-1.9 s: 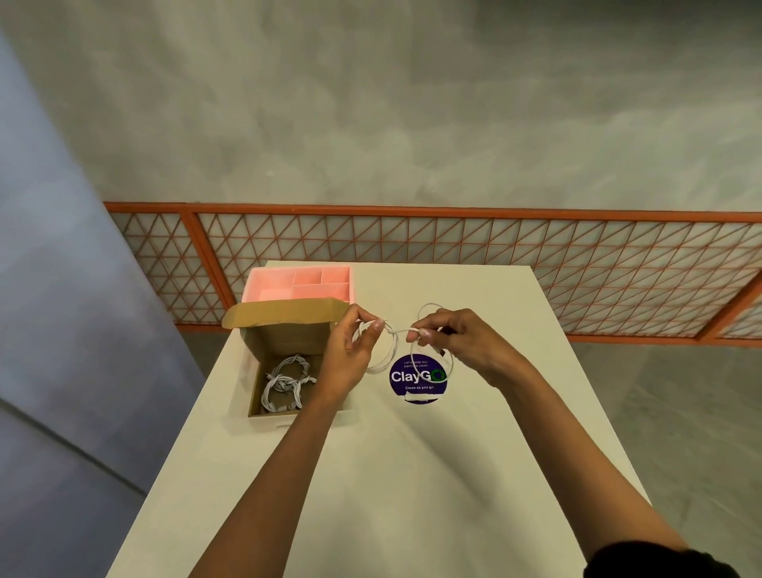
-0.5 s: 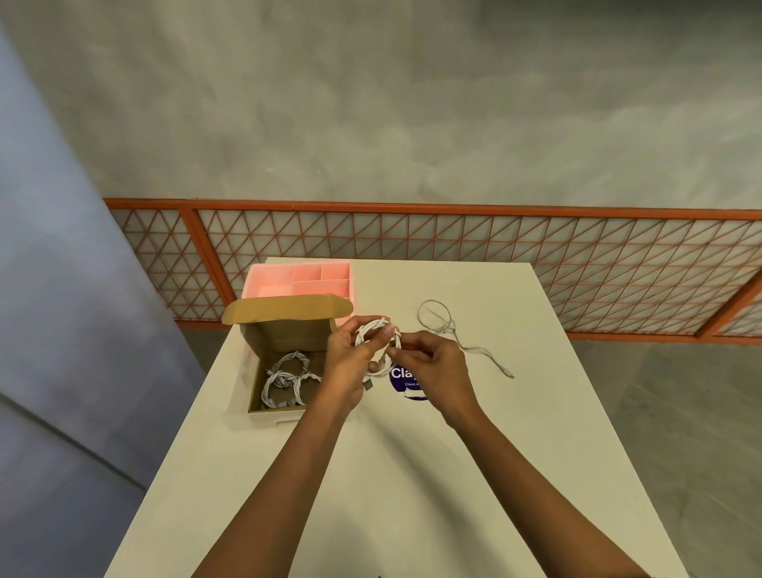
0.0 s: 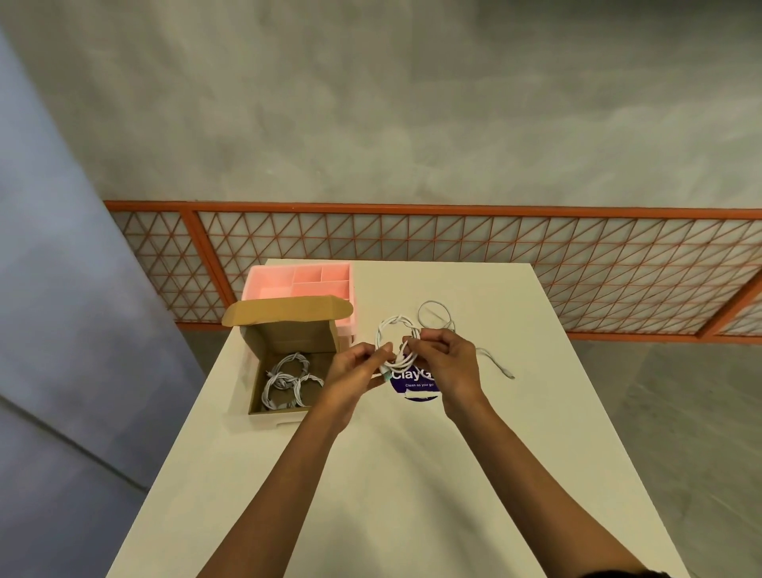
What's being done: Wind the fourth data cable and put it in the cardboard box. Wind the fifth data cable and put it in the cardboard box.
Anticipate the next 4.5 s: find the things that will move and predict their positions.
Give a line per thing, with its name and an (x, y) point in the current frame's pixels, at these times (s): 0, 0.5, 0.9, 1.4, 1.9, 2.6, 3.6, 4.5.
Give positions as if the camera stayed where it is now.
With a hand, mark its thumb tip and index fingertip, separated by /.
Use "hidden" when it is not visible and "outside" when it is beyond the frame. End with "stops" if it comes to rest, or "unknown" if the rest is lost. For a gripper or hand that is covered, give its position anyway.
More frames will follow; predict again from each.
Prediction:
white data cable: (398, 343) (402, 344) (399, 345) (397, 348) (385, 343) (381, 363) (303, 373) (311, 373)
left hand: (390, 348)/(392, 355) (402, 361)/(397, 359) (400, 362)/(393, 357) (392, 363)/(389, 360) (373, 340)/(377, 343) (370, 360)/(373, 361) (289, 370)/(287, 370) (293, 367)/(298, 365)
right hand: (408, 340)/(416, 336) (409, 342)/(417, 339) (407, 342)/(415, 338) (404, 343)/(412, 342) (394, 347)/(396, 344) (391, 376)/(394, 364) (316, 370)/(309, 369) (329, 368)/(316, 371)

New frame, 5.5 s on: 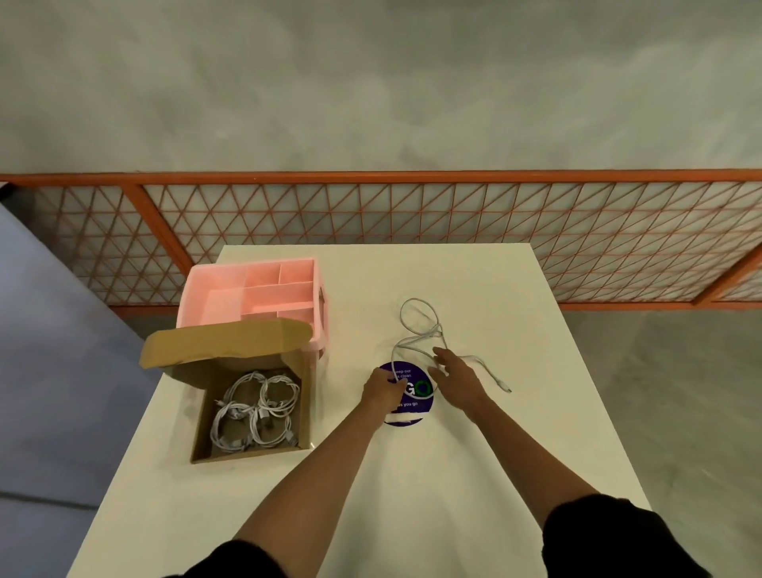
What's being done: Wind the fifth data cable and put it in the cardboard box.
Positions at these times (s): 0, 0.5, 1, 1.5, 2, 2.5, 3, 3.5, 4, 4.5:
light grey data cable: (431, 341) (417, 346) (426, 379) (441, 362) (443, 412) (450, 417) (435, 449) (436, 425) (420, 418) (421, 413)
left hand: (408, 382)/(395, 379) (372, 373)/(372, 374) (383, 410)/(382, 402) (389, 369)/(356, 343) (361, 337)/(379, 358) (386, 361)/(402, 387) (360, 329)/(394, 326) (386, 357)/(411, 379) (379, 361)/(386, 401) (381, 358)/(383, 398)
right hand: (430, 368)/(434, 352) (435, 357)/(428, 356) (430, 334)/(419, 342) (452, 335)/(429, 350) (475, 397)/(461, 418) (445, 334)/(435, 353) (403, 414)/(395, 425) (378, 358)/(404, 408) (407, 334)/(402, 364) (395, 346)/(400, 386)

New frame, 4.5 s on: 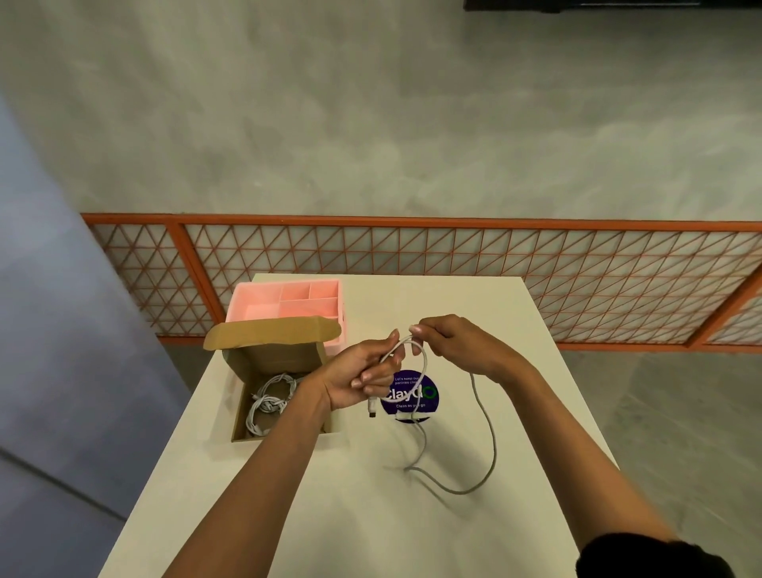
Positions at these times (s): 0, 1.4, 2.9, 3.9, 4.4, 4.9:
light grey data cable: (429, 387) (386, 354) (398, 350) (400, 343) stops
left hand: (400, 334)/(402, 360) (372, 312)/(394, 296) (390, 332)/(406, 349) (378, 305)/(374, 331) (378, 304)/(382, 323) (381, 315)/(384, 334)
right hand: (410, 323)/(414, 354) (391, 367)/(384, 382) (437, 277)/(437, 302) (413, 309)/(398, 338) (415, 295)/(410, 322) (422, 279)/(411, 302)

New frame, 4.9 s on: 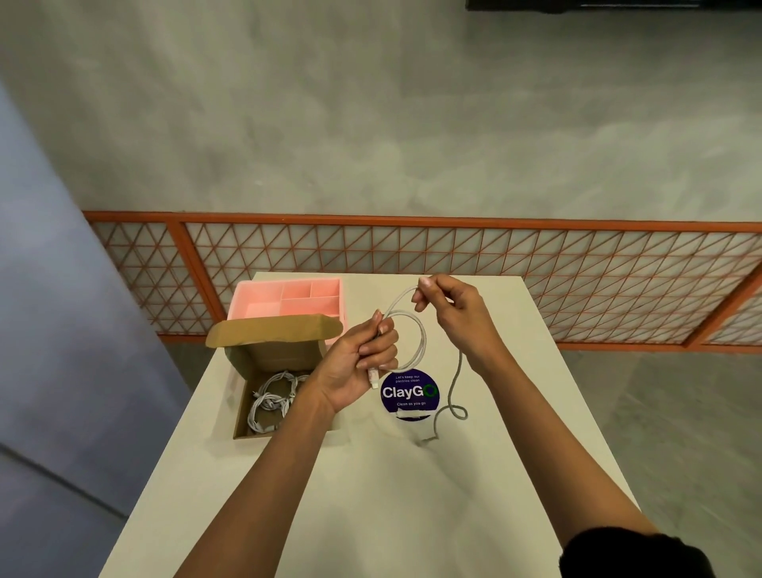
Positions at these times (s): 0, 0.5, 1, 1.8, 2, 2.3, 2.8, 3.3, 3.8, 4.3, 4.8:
light grey data cable: (407, 338) (406, 332) (385, 315) (372, 328) (379, 336) (402, 352) (405, 346) (402, 332) (407, 330) (399, 328) (393, 328)
left hand: (384, 313)/(387, 332) (382, 308)/(377, 330) (365, 292)/(396, 285) (365, 289)/(375, 276) (380, 306)/(392, 294) (407, 326)/(428, 335) (398, 319)/(408, 342) (382, 306)/(385, 330) (395, 305)/(400, 331) (378, 300)/(376, 328) (375, 301)/(369, 329)
right hand: (425, 277)/(414, 300) (415, 300)/(420, 326) (425, 308)/(414, 328) (402, 353)/(407, 385) (401, 340)/(418, 372) (404, 309)/(432, 347) (413, 282)/(413, 307) (410, 297)/(422, 328) (412, 290)/(419, 323) (423, 339)/(415, 329) (440, 337)/(439, 336)

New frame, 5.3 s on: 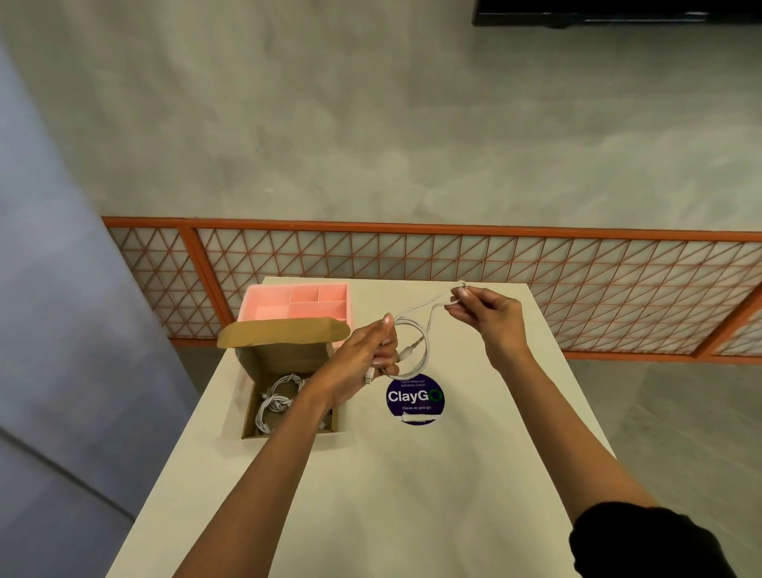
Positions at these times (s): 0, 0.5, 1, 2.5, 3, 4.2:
light grey data cable: (411, 342) (415, 340) (409, 335) (389, 334) (393, 337) (387, 339)
left hand: (393, 318)/(382, 344) (396, 313)/(387, 341) (390, 310)/(387, 333) (369, 310)/(375, 336) (379, 305)/(380, 334) (368, 307)/(383, 334)
right hand: (460, 293)/(455, 290) (432, 311)/(428, 314) (420, 310)/(398, 329) (443, 317)/(431, 311) (404, 332)/(419, 332) (416, 321)/(402, 309)

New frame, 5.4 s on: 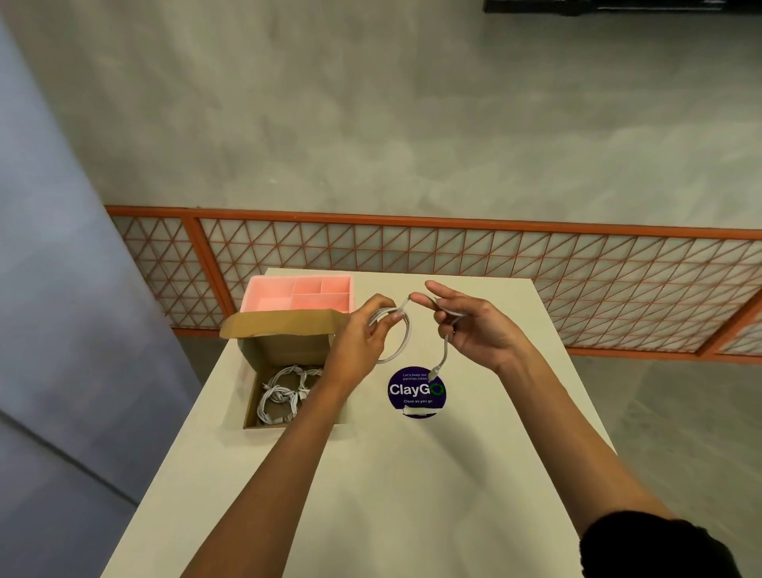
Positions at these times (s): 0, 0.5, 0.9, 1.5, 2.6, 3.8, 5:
light grey data cable: (395, 330) (384, 324) (398, 331) (390, 330) (376, 337) (378, 339) (374, 330)
left hand: (401, 312)/(397, 316) (378, 303)/(385, 307) (400, 312)/(407, 317) (386, 311)/(395, 315) (374, 319)/(374, 322) (357, 311)/(376, 331) (381, 310)/(382, 308)
right hand: (437, 307)/(423, 288) (446, 313)/(434, 307) (444, 294)/(435, 293) (405, 316)/(387, 327) (420, 318)/(401, 326) (452, 296)/(435, 296) (439, 312)/(429, 316)

